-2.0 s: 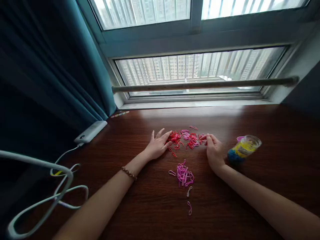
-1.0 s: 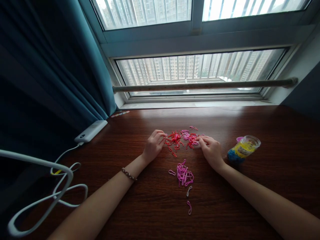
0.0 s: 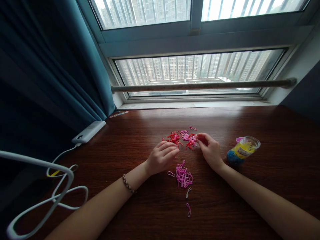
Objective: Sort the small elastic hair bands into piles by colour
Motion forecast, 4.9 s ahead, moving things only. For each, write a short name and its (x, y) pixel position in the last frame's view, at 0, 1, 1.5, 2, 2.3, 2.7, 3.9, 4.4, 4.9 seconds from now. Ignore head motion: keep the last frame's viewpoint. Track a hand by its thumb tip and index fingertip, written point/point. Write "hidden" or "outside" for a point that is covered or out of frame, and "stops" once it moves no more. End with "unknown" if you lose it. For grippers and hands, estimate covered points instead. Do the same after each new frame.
pink hair band: (197, 140) (174, 173) hidden hidden hidden hidden hidden hidden hidden
pink hair band: hidden hidden hidden hidden hidden (193, 143) (192, 143) (182, 166) (183, 167)
left hand: (174, 157)/(181, 153) (175, 149)/(180, 140) (176, 151)/(181, 142) (176, 150)/(179, 142) (174, 148)/(178, 140) (169, 143)/(169, 142) (178, 151)/(182, 138) (174, 151)/(179, 150) (171, 151)/(179, 148)
right hand: (198, 139)/(197, 136) (180, 174)/(172, 174) (190, 151)/(186, 148) (197, 145)/(196, 140) (198, 143)/(195, 140) (195, 144)/(191, 145) (194, 144)/(190, 147) (187, 162)/(186, 172) (185, 164)/(183, 174)

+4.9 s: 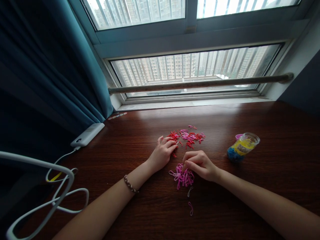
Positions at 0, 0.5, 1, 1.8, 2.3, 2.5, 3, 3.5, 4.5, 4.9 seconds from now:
left hand: (172, 150)/(179, 147) (170, 150)/(177, 148) (171, 150)/(179, 146) (183, 170)/(191, 167) (174, 148)/(178, 143) (177, 151)/(181, 139) (178, 153)/(180, 139) (174, 145)/(170, 137) (168, 141)/(171, 142) (175, 154)/(178, 155)
right hand: (186, 163)/(184, 174) (186, 165)/(183, 176) (197, 142)/(192, 152) (198, 140)/(193, 138) (197, 141)/(196, 141) (196, 139)/(196, 138) (198, 137)/(195, 137) (183, 179)/(180, 181) (192, 146)/(191, 147) (191, 150)/(190, 148)

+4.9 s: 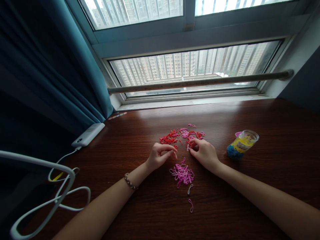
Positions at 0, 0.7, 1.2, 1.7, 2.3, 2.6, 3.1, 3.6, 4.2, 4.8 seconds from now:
light pink hair band: (188, 147) (187, 157) stops
pink hair band: hidden hidden hidden (172, 130) (180, 156) (177, 163) hidden hidden hidden hidden
pink hair band: hidden hidden hidden hidden hidden (195, 136) (181, 150) hidden hidden hidden
left hand: (175, 152)/(178, 153) (173, 146)/(175, 145) (179, 136)/(179, 136) (171, 130)/(173, 129) (179, 156)/(181, 160) (177, 162)/(177, 164) (171, 133)/(171, 133) (172, 136)/(173, 136) (168, 133)/(169, 134) (173, 136)/(171, 137)
right hand: (191, 148)/(190, 146) (188, 149)/(184, 150) (195, 138)/(191, 137) (197, 137)/(192, 136) (199, 137)/(192, 136) (198, 137)/(194, 134) (187, 149)/(184, 149) (195, 140)/(190, 139) (196, 139)/(190, 137) (191, 144)/(187, 145)

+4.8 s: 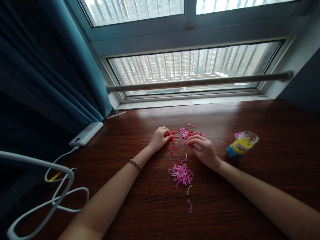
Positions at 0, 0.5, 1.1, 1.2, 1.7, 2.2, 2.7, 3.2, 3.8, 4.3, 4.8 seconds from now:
pink hair band: hidden (173, 132) (186, 155) (189, 164) (191, 170) hidden hidden hidden hidden hidden hidden
pink hair band: hidden hidden hidden hidden hidden hidden hidden (177, 132) (183, 148) hidden hidden
left hand: (172, 136)/(171, 137) (174, 133)/(172, 133) (186, 155)/(187, 154) (187, 164)/(189, 163) (184, 142)/(186, 141) (180, 143)/(186, 139) (180, 141)/(184, 136) (176, 135)/(175, 134) (182, 149)/(184, 147) (185, 145)/(183, 147) (183, 145)/(187, 137)
right hand: (190, 145)/(186, 146) (191, 141)/(187, 140) (192, 141)/(187, 139) (192, 141)/(186, 139) (193, 141)/(187, 139) (188, 161)/(180, 164) (199, 137)/(198, 131) (200, 138)/(196, 135) (200, 135)/(196, 131) (194, 138)/(193, 136) (199, 139)/(195, 134)

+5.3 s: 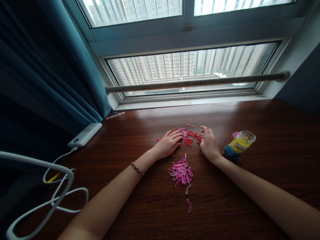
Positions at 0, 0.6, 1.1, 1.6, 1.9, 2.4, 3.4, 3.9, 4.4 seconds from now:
left hand: (180, 144)/(186, 138) (179, 141)/(181, 138) (181, 145)/(184, 138) (179, 140)/(181, 134) (178, 138)/(177, 138) (181, 144)/(181, 144) (177, 139)/(180, 137) (184, 171)/(187, 169) (180, 138)/(179, 141)
right hand: (204, 139)/(201, 127) (181, 166)/(175, 163) (183, 160)/(179, 161) (191, 140)/(187, 139) (184, 135)/(181, 134) (183, 132)/(181, 131) (183, 133)/(181, 134) (186, 134)/(184, 131) (185, 137)/(182, 133)

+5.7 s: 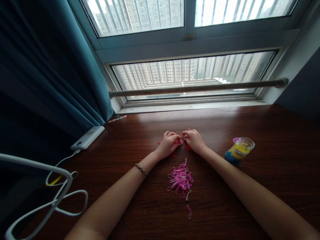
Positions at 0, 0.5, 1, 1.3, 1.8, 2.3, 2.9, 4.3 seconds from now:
pale pink hair band: hidden hidden hidden hidden (179, 144) (179, 145) (174, 196) (174, 196)
left hand: (181, 144)/(181, 142) (177, 138)/(179, 138) (178, 182)/(179, 177) (182, 166)/(181, 166) (178, 144)/(181, 143) (176, 141)/(178, 140) (176, 150)/(178, 150) (165, 143)/(164, 142)
right hand: (186, 137)/(182, 134) (186, 137)/(184, 137) (187, 136)/(185, 134) (188, 136)/(186, 134) (189, 135)/(189, 131) (181, 144)/(178, 141) (195, 137)/(194, 135) (189, 130)/(185, 130)

